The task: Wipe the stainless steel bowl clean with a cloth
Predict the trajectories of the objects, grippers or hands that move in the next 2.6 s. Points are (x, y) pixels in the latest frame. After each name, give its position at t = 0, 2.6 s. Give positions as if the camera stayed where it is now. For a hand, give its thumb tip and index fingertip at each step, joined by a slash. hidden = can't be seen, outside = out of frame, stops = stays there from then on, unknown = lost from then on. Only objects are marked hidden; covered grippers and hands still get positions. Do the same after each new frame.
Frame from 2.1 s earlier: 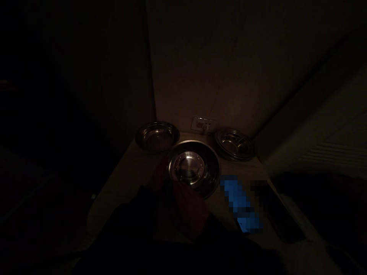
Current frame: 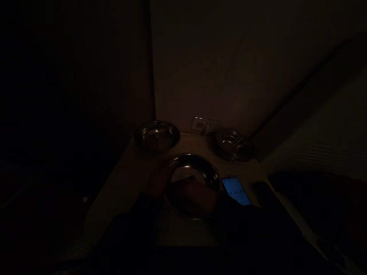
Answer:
right hand: (179, 198)/(171, 199) (172, 188)/(163, 180)

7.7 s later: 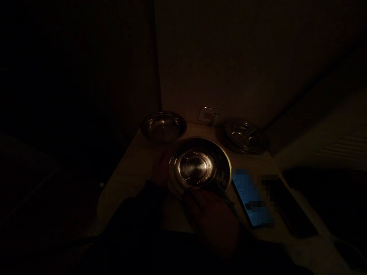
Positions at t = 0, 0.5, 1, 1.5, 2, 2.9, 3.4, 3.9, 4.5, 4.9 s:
dark cloth: (198, 196) (197, 189) (189, 186) (204, 186) (211, 184) (190, 181) (188, 183) (185, 181) (186, 180) (186, 175)
left hand: (174, 152)/(180, 151) (171, 147)/(179, 151) (171, 148)/(179, 151) (174, 148)/(183, 150) (172, 147)/(180, 150) (174, 155)/(179, 150) (174, 154)/(179, 150) (175, 151)/(182, 149) (178, 151)/(184, 148) (191, 143)/(192, 141)
right hand: (193, 205)/(185, 195) (188, 199)/(182, 193) (185, 194)/(178, 189) (201, 192)/(193, 185) (215, 209)/(199, 204) (184, 196)/(172, 181) (184, 202)/(174, 183) (182, 196)/(172, 179) (180, 191)/(174, 183) (184, 186)/(173, 174)

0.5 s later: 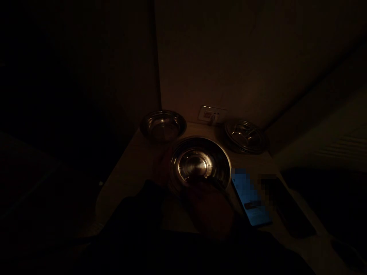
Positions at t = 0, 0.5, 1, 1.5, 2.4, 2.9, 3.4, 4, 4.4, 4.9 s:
dark cloth: (196, 189) (188, 186) (203, 186) (210, 184) (189, 181) (187, 183) (184, 181) (185, 180) (185, 175) (183, 171)
left hand: (170, 147)/(179, 151) (171, 148)/(179, 151) (173, 148)/(182, 150) (171, 147)/(180, 150) (173, 155)/(178, 150) (173, 153)/(179, 150) (174, 151)/(181, 149) (177, 151)/(183, 148) (190, 143)/(191, 141) (182, 141)/(185, 139)
right hand: (187, 199)/(181, 193) (184, 194)/(177, 188) (200, 192)/(192, 185) (214, 209)/(198, 204) (183, 196)/(171, 181) (183, 202)/(173, 183) (181, 196)/(171, 179) (179, 191)/(173, 182) (183, 186)/(173, 174) (184, 182)/(173, 177)

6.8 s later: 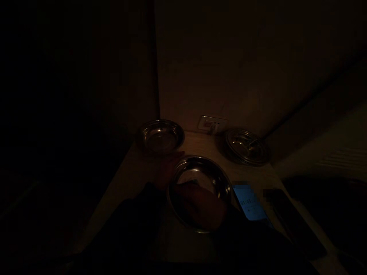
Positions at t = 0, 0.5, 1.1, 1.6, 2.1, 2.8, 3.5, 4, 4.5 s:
dark cloth: (183, 193) (185, 192) (183, 195) (187, 192) (186, 192) (185, 192) (181, 192) (182, 193) (191, 193)
left hand: (180, 163)/(188, 155) (182, 161)/(189, 159) (186, 161)/(189, 157) (186, 158)/(188, 156) (185, 157)/(187, 155) (182, 158)/(188, 155) (178, 161)/(184, 154) (174, 154)/(186, 155) (182, 159)/(185, 155)
right hand: (181, 200)/(169, 191) (183, 188)/(173, 182) (186, 190)/(178, 185) (184, 204)/(173, 199) (182, 209)/(173, 198) (185, 195)/(172, 190) (177, 187)/(169, 182) (175, 191)/(169, 190) (188, 210)/(178, 207)

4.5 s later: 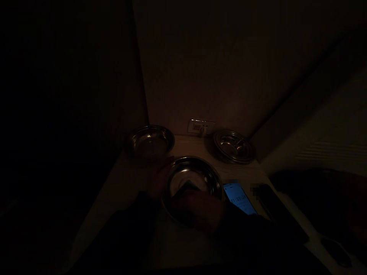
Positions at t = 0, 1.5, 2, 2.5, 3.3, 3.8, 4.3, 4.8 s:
stainless steel bowl: (192, 189) (191, 183) (190, 179) (189, 181) (194, 186) (192, 181) (192, 182) (195, 183)
dark cloth: (182, 196) (182, 197) (183, 193) (183, 196) (187, 206) (182, 200) stops
left hand: (172, 162)/(175, 159) (166, 162)/(174, 160) (165, 160)/(173, 159) (168, 162)/(175, 159) (174, 163)/(177, 159) (169, 161)/(171, 157) (170, 161)/(170, 157) (173, 162)/(177, 157)
right hand: (180, 214)/(169, 212) (178, 201)/(166, 198) (179, 217)/(167, 199) (175, 211)/(168, 195) (194, 206)/(180, 191) (191, 223)/(177, 199) (188, 223)/(177, 199) (183, 214)/(175, 200)

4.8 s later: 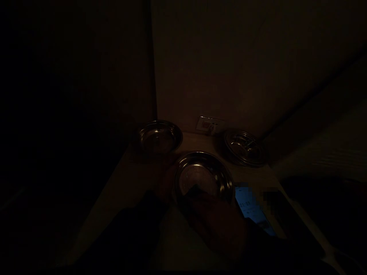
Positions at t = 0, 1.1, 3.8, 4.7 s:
stainless steel bowl: (204, 184) hidden hidden (200, 172)
dark cloth: (190, 200) (195, 198) (186, 185) (185, 183)
right hand: (190, 216)/(183, 200) (188, 215)/(181, 205) (179, 202)/(175, 183) (176, 198)/(172, 180)

